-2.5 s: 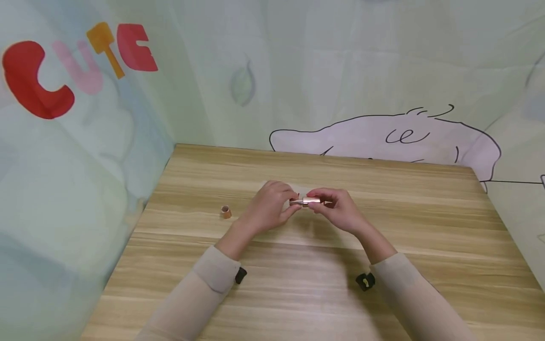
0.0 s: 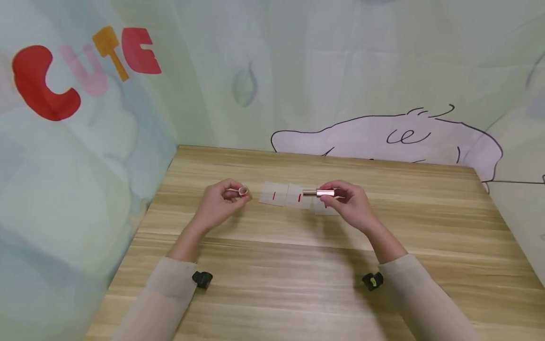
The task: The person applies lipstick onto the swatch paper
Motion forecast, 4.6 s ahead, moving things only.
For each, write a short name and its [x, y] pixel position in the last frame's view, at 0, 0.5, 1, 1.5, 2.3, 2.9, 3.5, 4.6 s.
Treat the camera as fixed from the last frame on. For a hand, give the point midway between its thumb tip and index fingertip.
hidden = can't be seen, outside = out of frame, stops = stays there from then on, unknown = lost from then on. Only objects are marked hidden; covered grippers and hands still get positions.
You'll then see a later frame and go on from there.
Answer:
rose-gold lipstick tube: [322, 193] [325, 191] [319, 194] [313, 199] [314, 202] [323, 204] [341, 203] [354, 204]
rose-gold lipstick cap: [237, 191] [252, 191] [270, 199] [287, 202] [305, 196] [322, 197] [342, 195] [355, 198]
left hand: [238, 196] [251, 191] [268, 201] [283, 204] [298, 195] [316, 200] [335, 198] [344, 200]
right hand: [309, 194] [313, 192] [307, 195] [299, 199] [299, 203] [308, 206] [327, 203] [339, 203]

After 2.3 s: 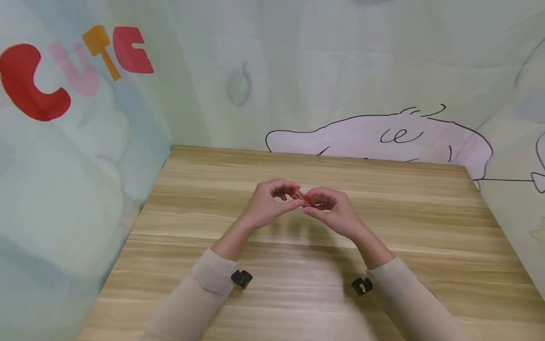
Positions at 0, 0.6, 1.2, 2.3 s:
rose-gold lipstick tube: [308, 202] [317, 204] [335, 202] [348, 203]
rose-gold lipstick cap: [299, 195] [316, 196] [335, 195] [349, 197]
left hand: [292, 195] [310, 199] [329, 197] [339, 200]
right hand: [293, 203] [302, 206] [321, 203] [334, 202]

